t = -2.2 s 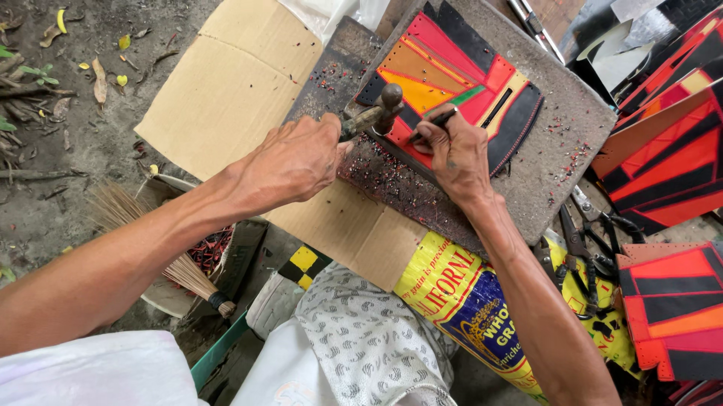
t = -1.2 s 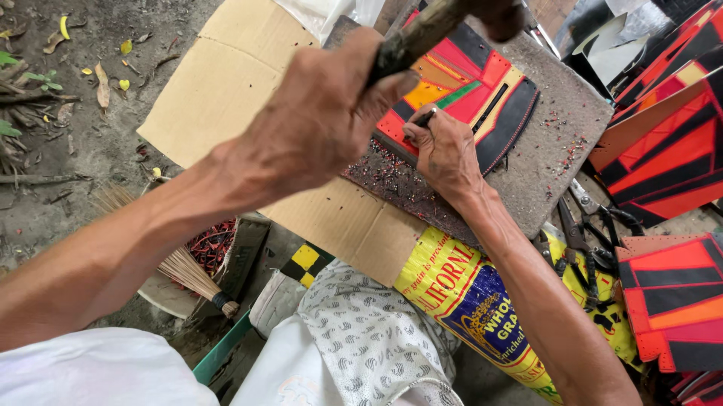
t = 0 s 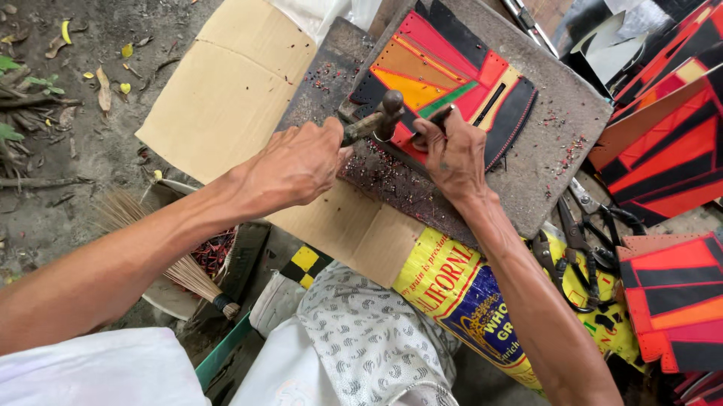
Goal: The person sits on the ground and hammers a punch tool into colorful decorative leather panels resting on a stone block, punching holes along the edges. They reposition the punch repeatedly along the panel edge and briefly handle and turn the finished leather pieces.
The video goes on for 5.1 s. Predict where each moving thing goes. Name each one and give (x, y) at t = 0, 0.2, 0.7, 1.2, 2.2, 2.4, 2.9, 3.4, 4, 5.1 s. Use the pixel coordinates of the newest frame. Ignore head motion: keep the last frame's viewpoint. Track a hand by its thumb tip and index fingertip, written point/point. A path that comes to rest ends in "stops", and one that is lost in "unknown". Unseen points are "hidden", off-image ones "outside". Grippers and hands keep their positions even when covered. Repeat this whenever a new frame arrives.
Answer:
ball-peen hammer: (372, 124) (371, 125) (372, 124) (440, 50) (381, 130) (381, 129) (380, 129) (378, 122) (453, 61) (386, 139)
metal hole punch: (435, 121) (435, 126) (432, 129) (424, 128) (444, 122) (444, 130) (439, 131) (435, 132) (426, 130) (448, 135)
left hand: (346, 155)/(323, 147) (347, 153)/(322, 148) (347, 153)/(321, 150) (390, 118)/(359, 105) (357, 157)/(336, 145) (355, 159)/(333, 149) (357, 160)/(332, 150) (360, 145)/(333, 139) (403, 102)/(375, 89) (359, 170)/(338, 157)
right hand: (421, 121)/(429, 128) (427, 125)/(428, 130) (421, 129)/(424, 133) (413, 133)/(421, 132) (428, 122)/(433, 131) (439, 130)/(433, 136) (434, 129)/(430, 136) (427, 132)/(426, 139) (416, 136)/(425, 138) (440, 136)/(441, 139)

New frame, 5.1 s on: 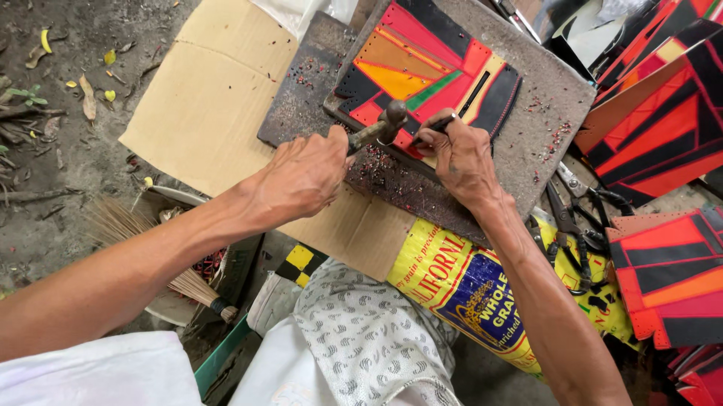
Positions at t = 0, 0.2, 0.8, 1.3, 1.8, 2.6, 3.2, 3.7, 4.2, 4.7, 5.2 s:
ball-peen hammer: (374, 133) (374, 133) (447, 71) (412, 105) (379, 135) (365, 109) (356, 59) (367, 25) (360, 121) stops
metal hole punch: (436, 126) (436, 128) (423, 126) (417, 132) (445, 124) (416, 113) (411, 116) (403, 115) (418, 110) (447, 131) (442, 134)
left hand: (348, 165)/(327, 153) (347, 165)/(325, 153) (418, 114)/(384, 99) (391, 122)/(364, 112) (349, 157)/(326, 151) (348, 134)/(324, 136) (336, 101)/(296, 103) (378, 66)/(364, 34) (340, 147)/(314, 140) (337, 155)/(315, 145) (338, 156)/(313, 145)
right hand: (428, 127)/(429, 130) (427, 129)/(428, 133) (413, 133)/(420, 134) (407, 136)/(414, 131) (434, 123)/(437, 130) (405, 114)/(407, 116) (406, 115)/(407, 119) (392, 123)/(400, 122) (409, 107)/(411, 110) (434, 131)/(434, 136) (432, 133)/(433, 139)

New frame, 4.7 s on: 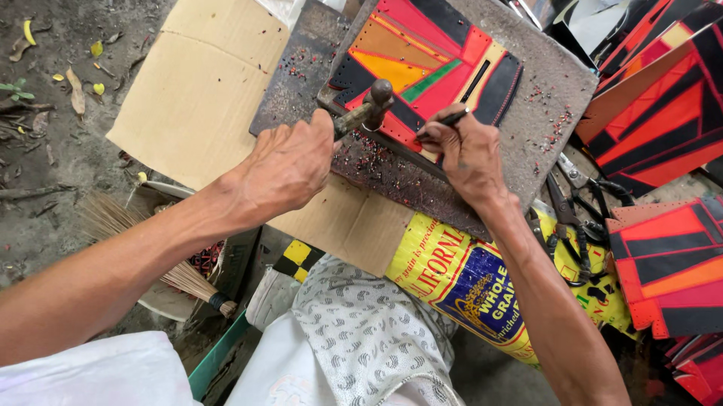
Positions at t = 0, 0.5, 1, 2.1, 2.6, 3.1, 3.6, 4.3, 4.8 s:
ball-peen hammer: (361, 114) (359, 113) (359, 113) (334, 152) (324, 134) (332, 129) (330, 128) (332, 129) (347, 112)
metal hole punch: (445, 122) (440, 125) (434, 126) (440, 141) (440, 141) (434, 131) (452, 136) (441, 135) (431, 128)
left hand: (333, 148)/(311, 139) (334, 149)/(308, 139) (328, 145)/(304, 138) (331, 174)/(308, 172) (324, 161)/(306, 164) (331, 155)/(309, 158) (329, 154)/(309, 156) (331, 157)/(308, 163) (336, 142)/(311, 147)
right hand: (432, 122)/(432, 127) (430, 124)/(431, 131) (422, 127)/(424, 134) (427, 141)/(428, 145) (432, 140)/(429, 145) (422, 133)/(423, 138) (440, 136)/(437, 141) (430, 133)/(432, 136) (421, 131)/(421, 138)

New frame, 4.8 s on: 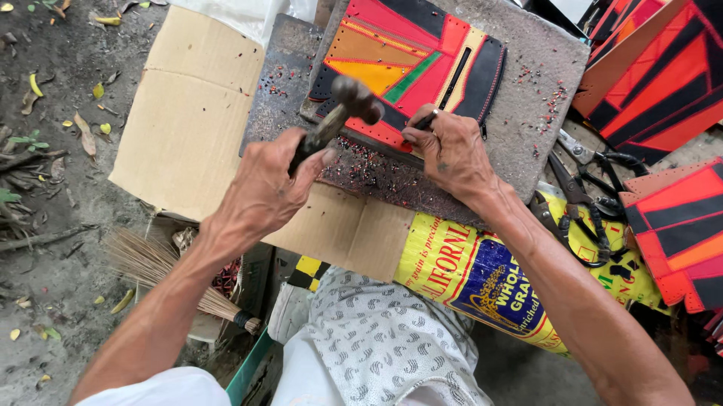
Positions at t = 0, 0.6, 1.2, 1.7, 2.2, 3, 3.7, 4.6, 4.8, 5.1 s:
ball-peen hammer: (334, 121) (441, 30) (426, 32) (362, 123) (368, 135) (370, 136) (450, 34) (437, 39) (381, 103) (375, 132)
metal hole punch: (423, 123) (416, 124) (411, 123) (418, 125) (440, 124) (432, 126) (430, 123) (428, 125) (424, 127) (451, 116)
left hand: (327, 153)/(304, 162) (396, 99)/(363, 89) (388, 89)/(354, 79) (345, 146)/(317, 147) (352, 167)/(326, 160) (352, 165)/(327, 158) (414, 106)/(380, 98) (436, 96)/(400, 88) (364, 138)/(330, 136) (355, 163)/(331, 158)
right hand: (413, 127)/(414, 134) (405, 132)/(414, 130) (400, 133)/(409, 131) (409, 129)/(415, 129) (429, 125)/(432, 130) (420, 131)/(424, 135) (414, 130)/(423, 132) (413, 132)/(417, 129) (416, 134)/(419, 131) (431, 117)/(438, 125)

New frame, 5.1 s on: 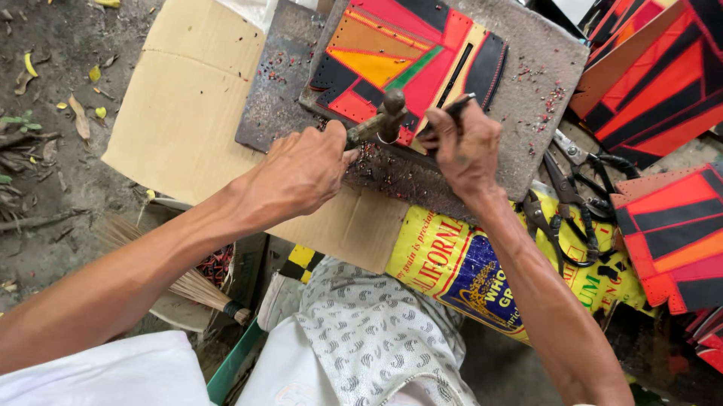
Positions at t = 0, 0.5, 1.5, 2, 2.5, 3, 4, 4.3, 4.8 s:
ball-peen hammer: (373, 125) (369, 123) (431, 84) (480, 52) (432, 40) (379, 123) (415, 85) (438, 96) (459, 78)
metal hole punch: (450, 113) (445, 126) (437, 126) (431, 129) (427, 126) (446, 119) (440, 129) stops
left hand: (352, 155)/(328, 149) (349, 155)/(324, 147) (399, 124)/(372, 111) (408, 123)/(379, 110) (431, 87)/(405, 61) (360, 152)/(335, 146) (381, 127)/(351, 121) (411, 127)/(379, 112) (421, 123)/(390, 106)
right hand: (430, 113)/(436, 121) (432, 126)/(435, 132) (424, 126)/(429, 133) (424, 136)/(425, 120) (417, 136)/(427, 127) (432, 125)/(436, 133) (431, 133)/(435, 137) stops

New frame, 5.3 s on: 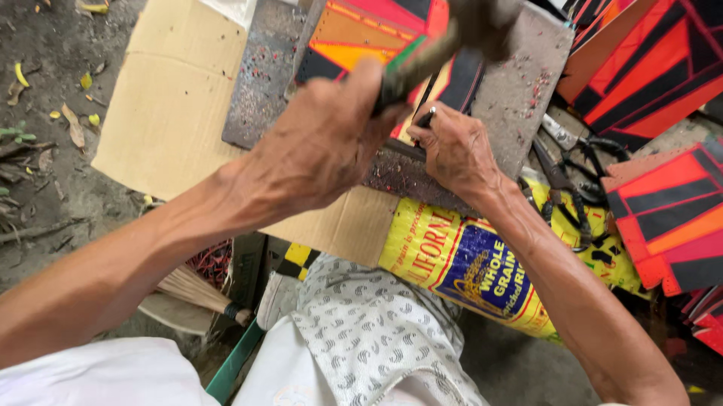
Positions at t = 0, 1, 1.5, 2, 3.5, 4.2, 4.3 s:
ball-peen hammer: (432, 56) (355, 105) (315, 91) (321, 92) (343, 64) (338, 67) (325, 77)
metal hole punch: (424, 121) (488, 103) (451, 83) (392, 94) (379, 97) stops
multicolored patchwork leather panel: (391, 52) (377, 56) (334, 37) stops
left hand: (400, 114)/(367, 97) (334, 134)/(307, 135) (303, 128)/(278, 133) (311, 128)/(286, 130) (327, 111)/(290, 110) (318, 121)/(288, 123) (307, 126)/(277, 130)
right hand: (413, 130)/(419, 123) (479, 94)/(471, 104) (437, 80)/(433, 88) (387, 97)/(384, 102) (367, 105)/(370, 101) (366, 109)/(372, 104) (373, 101)/(370, 98)

